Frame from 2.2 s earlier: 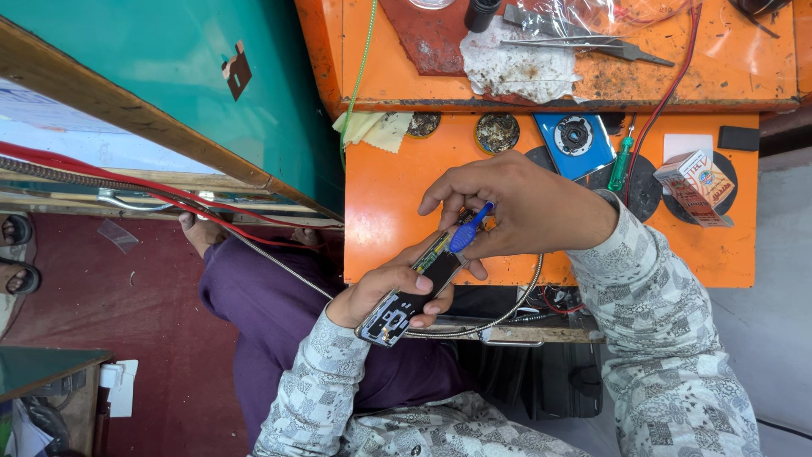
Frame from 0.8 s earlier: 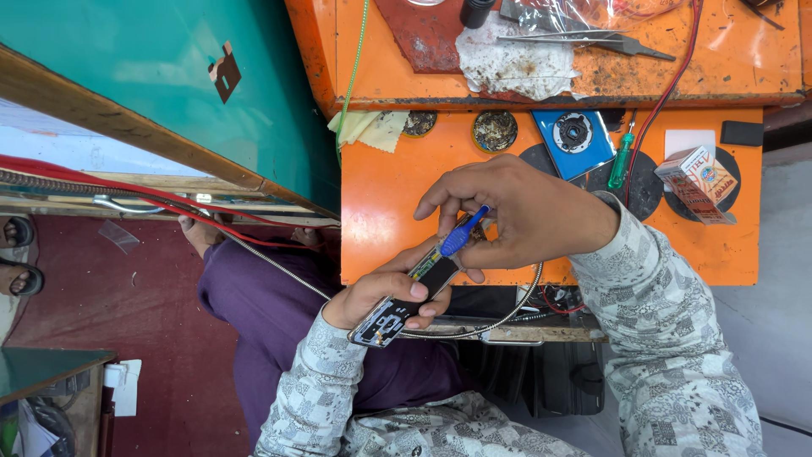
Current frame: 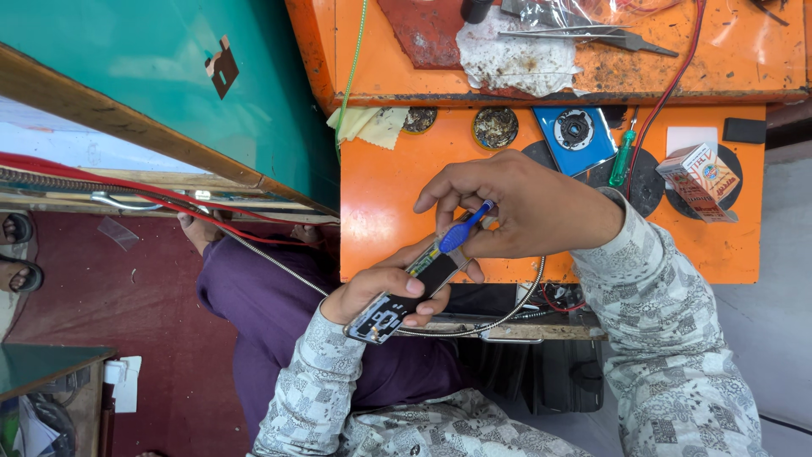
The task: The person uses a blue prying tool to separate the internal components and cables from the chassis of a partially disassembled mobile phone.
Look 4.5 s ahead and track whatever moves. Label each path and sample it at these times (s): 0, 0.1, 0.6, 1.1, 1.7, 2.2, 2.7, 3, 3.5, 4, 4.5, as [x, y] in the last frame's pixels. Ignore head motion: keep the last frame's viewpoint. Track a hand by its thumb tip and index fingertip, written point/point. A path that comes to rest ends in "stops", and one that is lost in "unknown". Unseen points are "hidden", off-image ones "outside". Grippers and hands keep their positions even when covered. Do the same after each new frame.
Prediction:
partially disassembled mobile phone: [406, 288] [405, 285] [407, 274] [404, 273] [403, 268] [406, 269] [404, 271] [402, 268] [409, 271] stops
blue prying tool: [471, 222] [476, 212] [508, 188] [520, 174] [502, 173] [494, 176] [506, 172] [512, 177] [504, 177] [510, 172] [532, 165]
left hand: [419, 290]/[469, 243] [406, 283]/[471, 248] [407, 262]/[469, 273] [403, 245]/[452, 271] [392, 237]/[438, 252] [393, 249]/[465, 247] [391, 249]/[461, 246] [393, 238]/[433, 252] [398, 240]/[459, 247] [398, 242]/[472, 247] [394, 258]/[470, 250]
right hand: [457, 254]/[429, 208] [460, 241]/[430, 197] [467, 248]/[424, 179] [450, 243]/[404, 208] [443, 239]/[423, 221] [453, 219]/[444, 192] [462, 212]/[427, 187] [441, 245]/[414, 218] [451, 251]/[423, 223] [454, 243]/[439, 224] [466, 214]/[460, 175]

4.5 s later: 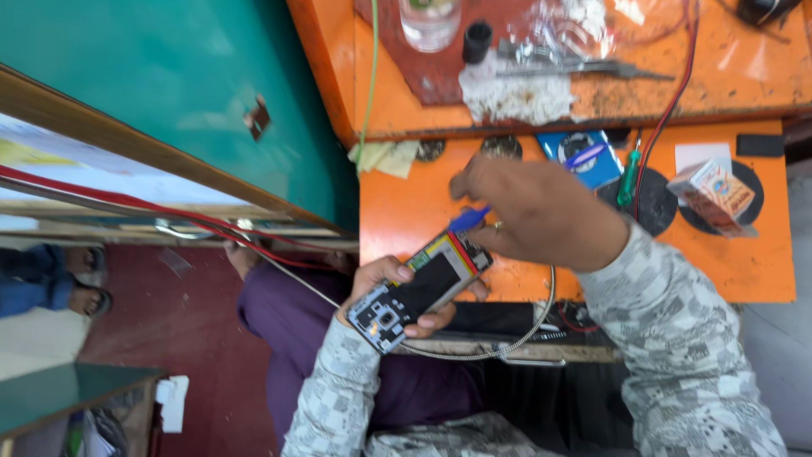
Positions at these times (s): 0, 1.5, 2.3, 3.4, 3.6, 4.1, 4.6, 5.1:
blue prying tool: [528, 187] [511, 190] [539, 177] [512, 188] [515, 183] [536, 176] [511, 188] [512, 194]
left hand: [403, 271]/[476, 266] [410, 283]/[464, 276] [409, 286]/[470, 282] [409, 287]/[474, 289] [402, 288]/[469, 278] [411, 291]/[472, 277] [407, 290]/[474, 274] [413, 292]/[476, 295]
right hand: [468, 231]/[462, 196] [454, 261]/[452, 240] [467, 245]/[462, 225] [457, 260]/[452, 241] [461, 257]/[455, 239] [471, 247]/[460, 229] [457, 256]/[451, 238] [457, 263]/[454, 245]

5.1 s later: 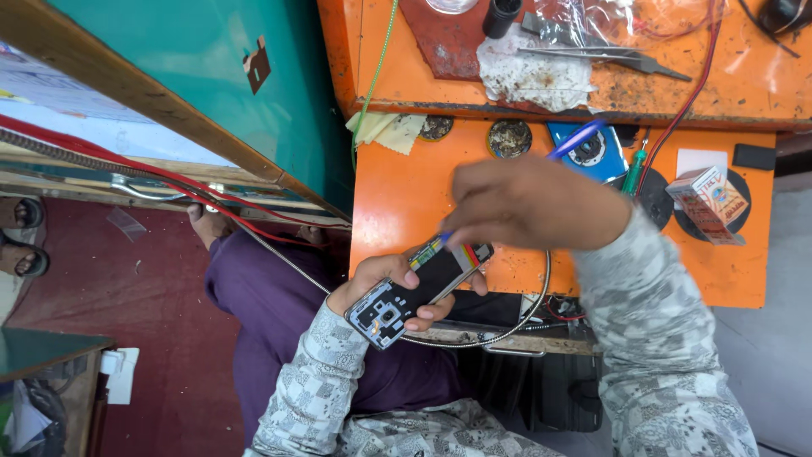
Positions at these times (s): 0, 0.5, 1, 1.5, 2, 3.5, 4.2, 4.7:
blue prying tool: [523, 180] [537, 166] [530, 177] [537, 209] [523, 200] [531, 201] [538, 209] [536, 197]
left hand: [410, 279]/[474, 284] [408, 283]/[472, 267] [402, 280]/[471, 261] [407, 275]/[463, 284] [404, 262]/[438, 277] [402, 269]/[465, 270] [406, 267]/[453, 286] [410, 259]/[471, 267]
right hand: [460, 251]/[458, 231] [469, 236]/[466, 213] [469, 248]/[444, 183] [468, 240]/[428, 179] [432, 264]/[411, 226] [482, 245]/[468, 199] [477, 235]/[415, 184] [478, 267]/[407, 220]

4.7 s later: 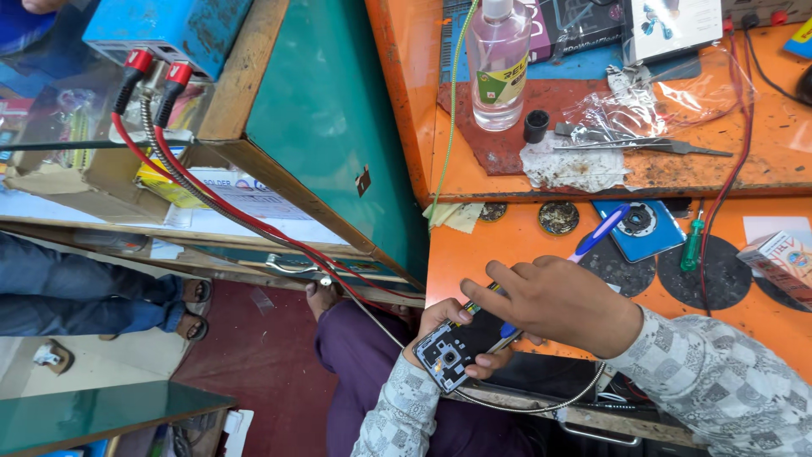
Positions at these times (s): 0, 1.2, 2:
blue prying tool: [568, 265] [542, 287] [574, 268]
left hand: [464, 314]/[516, 324] [470, 321]/[519, 345] [464, 315]/[527, 326]
right hand: [523, 325]/[461, 280] [517, 315]/[500, 281] [541, 257]/[551, 240]

